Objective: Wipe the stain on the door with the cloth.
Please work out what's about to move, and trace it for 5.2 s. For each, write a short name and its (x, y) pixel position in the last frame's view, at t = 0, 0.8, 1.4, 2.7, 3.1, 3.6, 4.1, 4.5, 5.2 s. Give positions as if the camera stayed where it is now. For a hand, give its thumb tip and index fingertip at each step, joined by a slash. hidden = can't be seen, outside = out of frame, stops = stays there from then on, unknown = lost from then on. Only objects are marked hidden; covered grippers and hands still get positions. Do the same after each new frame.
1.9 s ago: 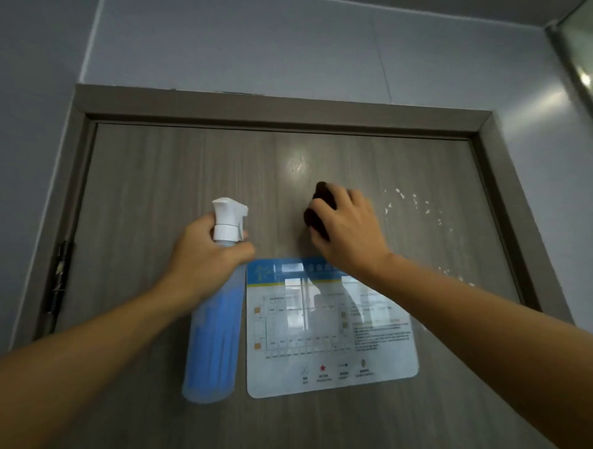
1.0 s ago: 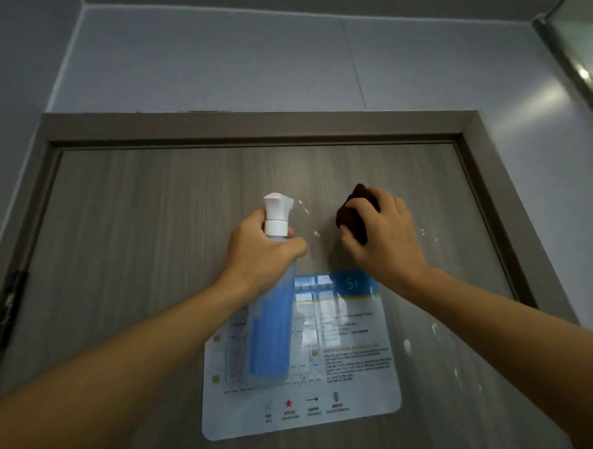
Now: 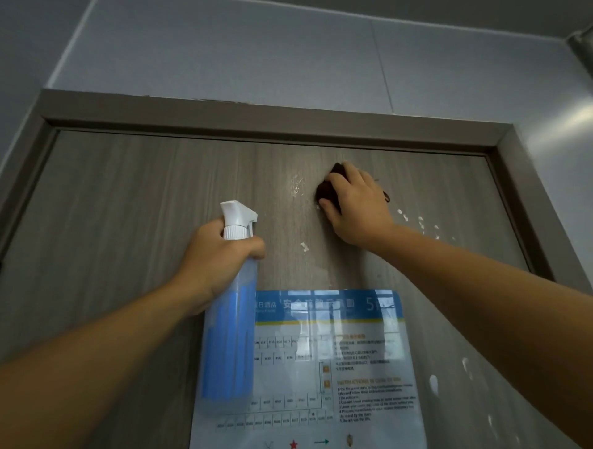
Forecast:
spray bottle with blue liquid: (232, 307) (235, 310) (236, 314) (238, 312) (237, 313) (236, 314) (234, 313) (213, 306) (187, 305)
dark brown cloth: (332, 189) (323, 189) (317, 244) (299, 165) (312, 215) (285, 184) (293, 244) (278, 216) (298, 216)
left hand: (268, 248)/(251, 246) (266, 250)/(254, 245) (270, 251)/(254, 247) (269, 252)/(255, 245) (269, 252)/(254, 244) (269, 249)/(255, 245) (265, 249)/(252, 247) (252, 251)/(243, 244) (225, 250)/(221, 242)
right hand: (321, 202)/(328, 180) (314, 199)/(317, 182) (316, 261)/(305, 246) (294, 169)/(298, 156) (313, 230)/(303, 214) (278, 196)/(277, 179) (294, 262)/(282, 245) (272, 232)/(271, 216) (291, 234)/(288, 216)

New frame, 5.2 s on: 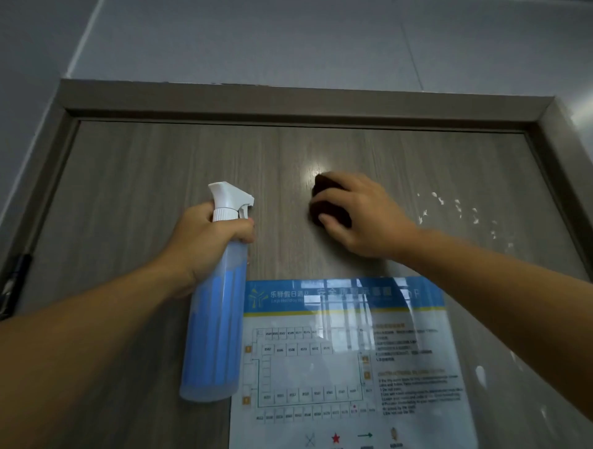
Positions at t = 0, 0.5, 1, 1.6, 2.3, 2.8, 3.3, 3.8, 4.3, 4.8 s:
spray bottle with blue liquid: (220, 294) (221, 296) (234, 295) (347, 294) (419, 267) (367, 275) (352, 261) (349, 261) stops
dark brown cloth: (327, 201) (314, 238) (354, 189) (374, 157) (500, 141) (455, 155) (428, 203) (417, 170) (427, 196) (425, 235)
left hand: (257, 237)/(249, 230) (256, 237)/(249, 229) (269, 235)/(254, 230) (389, 241)/(371, 228) (456, 212)/(440, 195) (410, 223)/(382, 213) (393, 210)/(360, 207) (387, 210)/(358, 208) stops
right hand: (321, 220)/(316, 202) (311, 261)/(300, 240) (345, 203)/(344, 185) (370, 171)/(368, 146) (488, 157)/(494, 130) (444, 165)/(446, 150) (430, 223)/(412, 201) (413, 182)/(406, 167) (423, 210)/(414, 193) (437, 257)/(408, 231)

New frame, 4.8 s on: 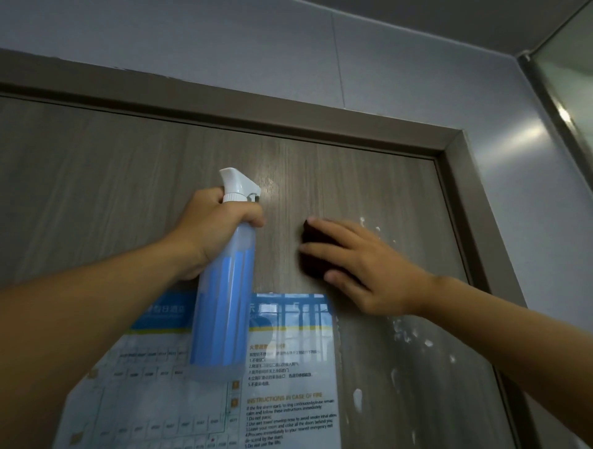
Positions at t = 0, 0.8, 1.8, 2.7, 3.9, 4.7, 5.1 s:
spray bottle with blue liquid: (228, 276) (227, 277) (230, 277) (231, 281) (231, 280) (242, 283) (319, 314)
dark brown cloth: (319, 250) (295, 263) (308, 244) (319, 186) (297, 196) (304, 229) (434, 192)
left hand: (268, 221)/(256, 218) (268, 223)/(254, 219) (265, 221)/(255, 219) (266, 220)/(254, 219) (268, 221)/(255, 218) (278, 222)/(259, 218) (373, 259)/(352, 239)
right hand: (327, 274)/(305, 245) (292, 283)/(282, 261) (305, 260)/(298, 243) (317, 205)/(309, 184) (289, 216)/(285, 187) (301, 247)/(294, 220) (423, 211)/(424, 184)

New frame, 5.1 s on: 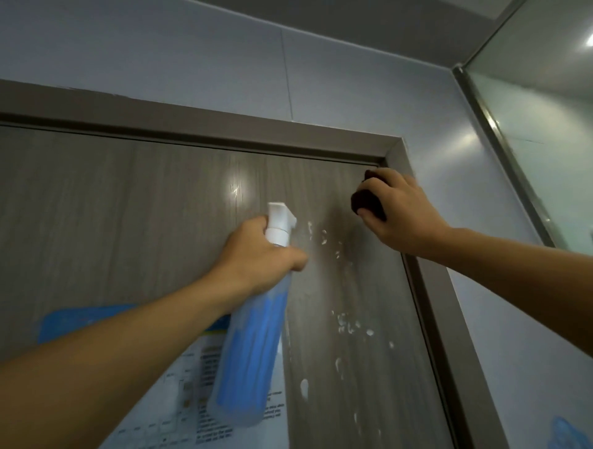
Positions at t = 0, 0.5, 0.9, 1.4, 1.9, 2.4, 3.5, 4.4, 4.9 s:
spray bottle with blue liquid: (259, 315) (290, 325) (256, 307) (245, 316) (251, 312) (251, 312) (253, 312) stops
dark brown cloth: (368, 197) (380, 224) (374, 224) (350, 205) (336, 251) (314, 204) (337, 220) (326, 197) (323, 169)
left hand: (305, 262)/(291, 244) (330, 272)/(318, 257) (293, 256)/(282, 247) (278, 260)/(273, 254) (282, 261)/(272, 252) (285, 260)/(273, 251) (285, 259)/(275, 250) (290, 257)/(278, 247) (288, 255)/(276, 247)
right hand: (359, 214)/(360, 190) (370, 237)/(371, 215) (362, 233)/(367, 217) (340, 207)/(345, 196) (339, 268)/(326, 241) (308, 212)/(309, 192) (335, 236)/(327, 218) (320, 209)/(319, 191) (321, 161)/(324, 159)

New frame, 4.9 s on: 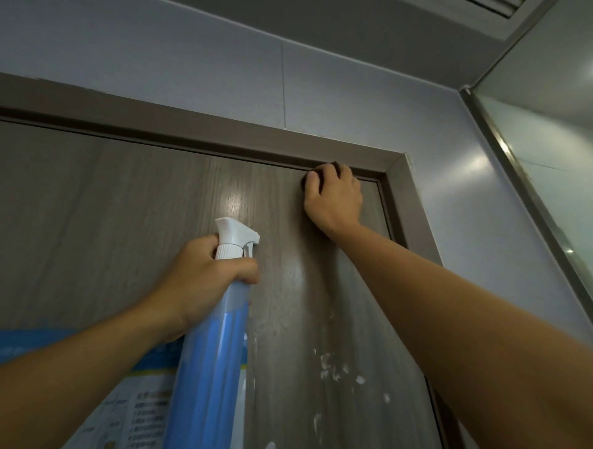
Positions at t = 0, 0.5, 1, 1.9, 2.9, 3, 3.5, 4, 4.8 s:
spray bottle with blue liquid: (215, 343) (216, 344) (217, 344) outside outside outside outside outside outside
dark brown cloth: (315, 181) (339, 200) (355, 250) (367, 251) (370, 261) (369, 260) (378, 312) (380, 370) (376, 293)
left hand: (260, 276)/(250, 267) (260, 276)/(250, 265) (263, 280)/(252, 268) (335, 430)/(317, 401) outside outside/(317, 421) (245, 390)/(250, 359) (248, 392)/(252, 358) (259, 399)/(252, 359)
right hand: (313, 172)/(317, 171) (328, 204)/(332, 193) (349, 262)/(346, 242) (358, 261)/(361, 243) (362, 274)/(364, 254) (362, 274)/(364, 256) (373, 329)/(368, 303) (371, 386)/(371, 352) (369, 303)/(372, 289)

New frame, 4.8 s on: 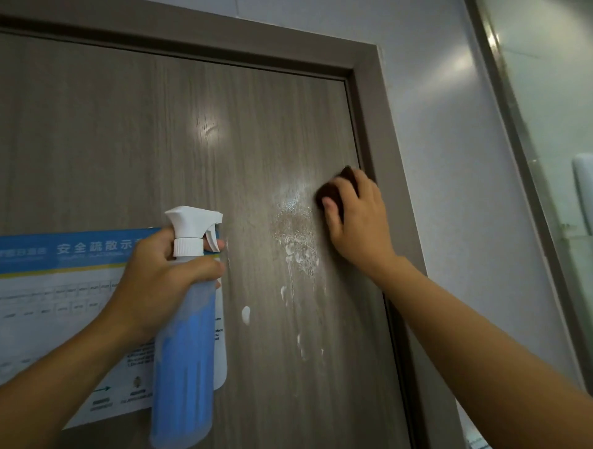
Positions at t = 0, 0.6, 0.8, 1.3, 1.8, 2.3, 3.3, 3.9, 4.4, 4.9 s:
dark brown cloth: (336, 192) (339, 268) (335, 201) (326, 274) (309, 200) (310, 204) (300, 209) (298, 191) (300, 248) (262, 242)
right hand: (329, 200)/(334, 188) (328, 281)/(331, 260) (328, 209)/(333, 197) (318, 292)/(317, 268) (303, 212)/(306, 193) (304, 212)/(309, 194) (293, 220)/(294, 202) (289, 197)/(293, 183) (293, 264)/(287, 241) (256, 263)/(248, 239)

